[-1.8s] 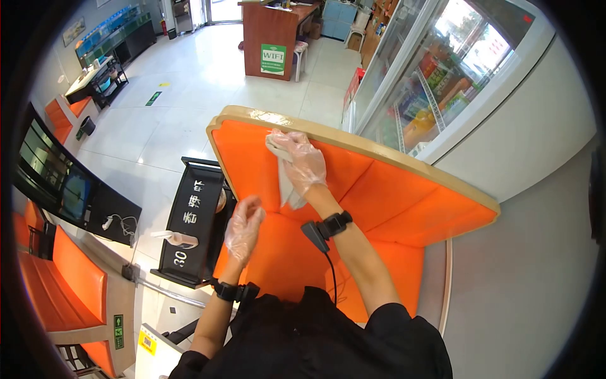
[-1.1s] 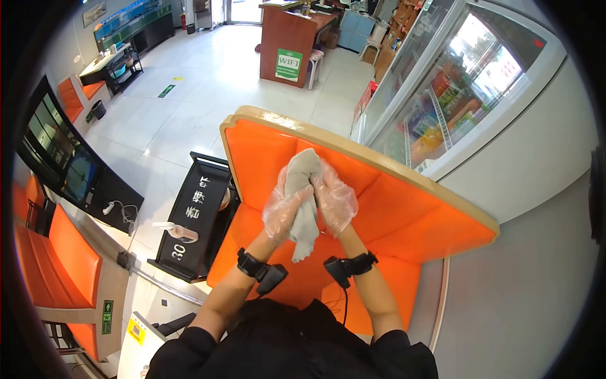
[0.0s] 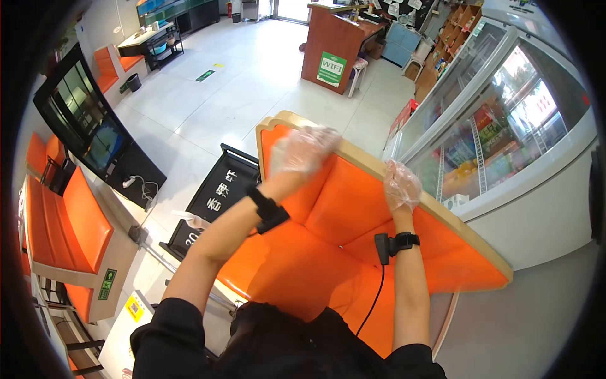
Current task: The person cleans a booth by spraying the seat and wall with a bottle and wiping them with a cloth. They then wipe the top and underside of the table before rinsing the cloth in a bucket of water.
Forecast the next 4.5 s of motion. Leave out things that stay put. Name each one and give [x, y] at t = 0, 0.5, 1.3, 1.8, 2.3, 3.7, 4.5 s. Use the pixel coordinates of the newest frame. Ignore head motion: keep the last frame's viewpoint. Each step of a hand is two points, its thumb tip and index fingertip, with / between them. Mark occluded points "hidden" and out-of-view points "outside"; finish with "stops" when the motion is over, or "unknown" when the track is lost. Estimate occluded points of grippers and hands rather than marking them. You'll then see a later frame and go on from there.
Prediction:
light gray cleaning cloth: [294, 152] [265, 132] [274, 138] [380, 192] [427, 220] [504, 281] [439, 223]
left hand: [313, 154]/[333, 132] [277, 134]/[287, 108] [284, 113]/[290, 107] [409, 194]/[414, 178] [433, 235]/[460, 221] [418, 174]/[414, 168] [315, 263]/[317, 245]
right hand: [392, 163]/[391, 174] [393, 163]/[391, 178] [393, 189]/[397, 175] [399, 270]/[408, 258] [419, 298]/[425, 289] [508, 278]/[515, 267] [442, 226]/[447, 200]

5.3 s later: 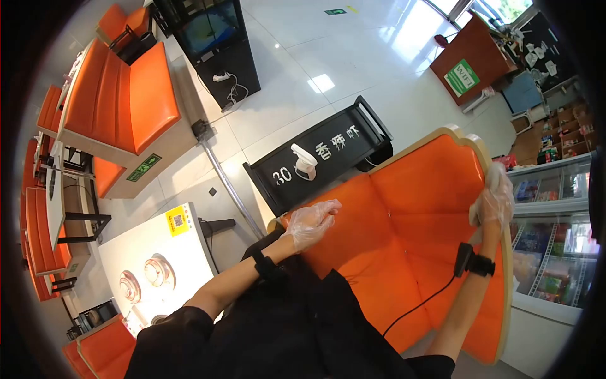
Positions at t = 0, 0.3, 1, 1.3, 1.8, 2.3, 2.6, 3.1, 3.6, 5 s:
light gray cleaning cloth: [488, 189] [483, 180] [459, 156] [471, 155] [468, 153] [469, 145] [464, 138] [475, 139] [476, 143] [457, 128]
left hand: [331, 219]/[338, 205] [314, 187]/[321, 175] [272, 87]/[281, 81] [253, 86]/[260, 81] [278, 67]/[287, 66] [287, 58]/[294, 59] [314, 56]/[320, 61] [386, 58]/[390, 63] [434, 93]/[439, 103] [429, 98]/[426, 102]
right hand: [490, 183]/[499, 167] [489, 178]/[497, 162] [469, 149]/[473, 138] [479, 151]/[490, 144] [469, 147]/[483, 152] [470, 137]/[479, 149] [456, 140]/[472, 141] [483, 133]/[489, 148] [483, 141]/[495, 158] [453, 130]/[472, 140]

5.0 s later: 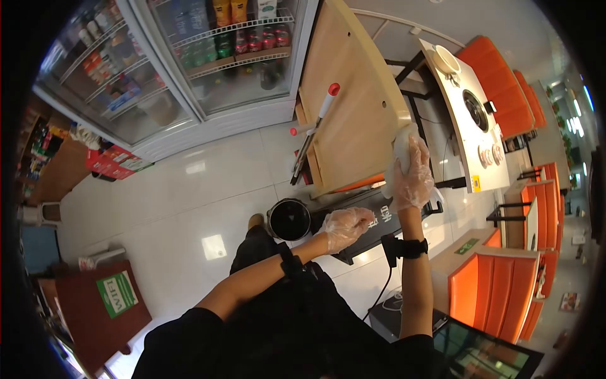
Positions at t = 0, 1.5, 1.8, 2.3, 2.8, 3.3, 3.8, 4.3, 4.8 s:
light gray cleaning cloth: [401, 159] [240, 119] [239, 106] [223, 118] [214, 127] [211, 142] [212, 146] [310, 25] [336, 11]
gray and red broom and dustpan set: [307, 147] [310, 144] [302, 148] [265, 167] [227, 202] [232, 243] [231, 248] [260, 218] [260, 218]
left hand: [368, 224]/[370, 220] [248, 103]/[250, 99] [248, 92]/[251, 89] [234, 103]/[241, 100] [224, 117]/[236, 113] [223, 134]/[236, 131] [224, 142]/[240, 135] [300, 30]/[323, 11] [330, 14]/[351, 4]
right hand: [398, 162]/[410, 135] [302, 127]/[322, 135] [292, 138]/[306, 141] [236, 156]/[253, 160] [192, 205]/[202, 212] [201, 245]/[211, 259] [190, 261]/[195, 276] [212, 221]/[217, 227] [330, 78]/[343, 81]

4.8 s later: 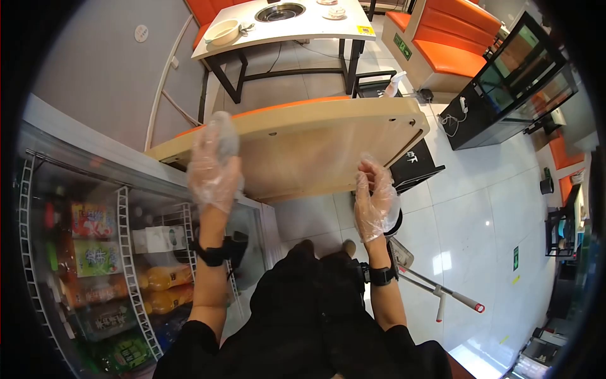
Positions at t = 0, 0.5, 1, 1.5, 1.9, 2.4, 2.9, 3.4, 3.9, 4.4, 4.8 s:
light gray cleaning cloth: [225, 147] [413, 130] [418, 116] [351, 116] [382, 111] [420, 140] [428, 137] [431, 142] [433, 140] [430, 130] [428, 126]
left hand: [227, 157]/[214, 122] [402, 156]/[410, 111] [302, 86]/[297, 78] [297, 89]/[292, 100] [303, 88]/[297, 97] [330, 87]/[321, 92] [333, 85]/[326, 91] [375, 89]/[365, 82] [403, 95]/[394, 92] [403, 90]/[396, 86] [402, 91]/[397, 93]
right hand: [362, 174]/[366, 161] [407, 152]/[409, 137] [420, 119]/[429, 94] [364, 127]/[350, 98] [395, 126]/[387, 93] [423, 121]/[427, 105] [429, 120]/[427, 106] [432, 126]/[430, 115] [436, 136]/[428, 115] [434, 136]/[425, 114] [433, 130]/[423, 110]

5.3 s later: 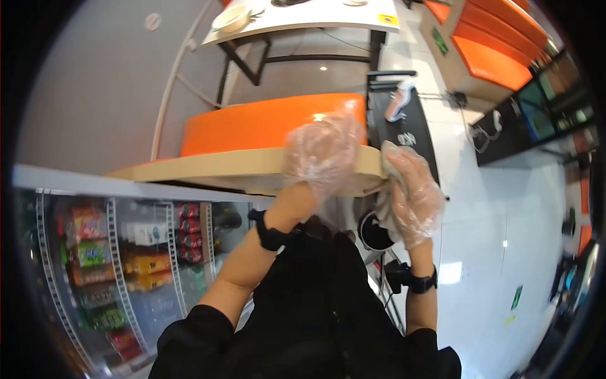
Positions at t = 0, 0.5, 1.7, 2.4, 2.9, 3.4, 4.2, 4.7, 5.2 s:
light gray cleaning cloth: [391, 180] [396, 196] [380, 196] [301, 241] [154, 203] [244, 234] [253, 200] [299, 212] [289, 205]
left hand: [355, 133]/[348, 133] [359, 127]/[350, 125] [342, 146]/[350, 121] [320, 256]/[302, 213] [160, 206]/[138, 192] [241, 229]/[235, 209] [253, 196]/[250, 193] [301, 207]/[302, 191] [291, 200]/[289, 191]
right hand: [400, 184]/[394, 156] [400, 202]/[404, 178] [390, 183]/[394, 163] [304, 252]/[312, 217] [283, 182]/[287, 154] [290, 204]/[289, 186] [336, 249]/[336, 240] [341, 248]/[341, 240] [343, 247]/[344, 240]

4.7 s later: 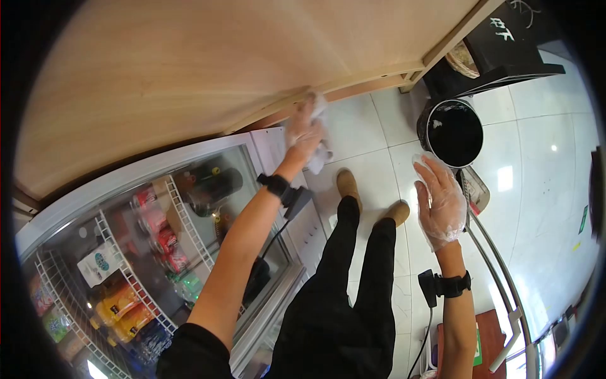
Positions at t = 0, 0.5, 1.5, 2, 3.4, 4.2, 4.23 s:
light gray cleaning cloth: [315, 133] [295, 127] [414, 98] [430, 169] [394, 204] [337, 150] [327, 154]
left hand: [315, 121]/[307, 94] [295, 117]/[287, 104] [416, 85]/[418, 72] [437, 162]/[438, 139] [387, 196]/[395, 188] [343, 158]/[323, 131] [331, 152]/[312, 129]
right hand: [420, 184]/[417, 167] [423, 181]/[422, 166] [441, 181]/[444, 165] [462, 184]/[460, 170] [420, 201]/[408, 191] [374, 164]/[363, 162] [377, 164]/[364, 162]

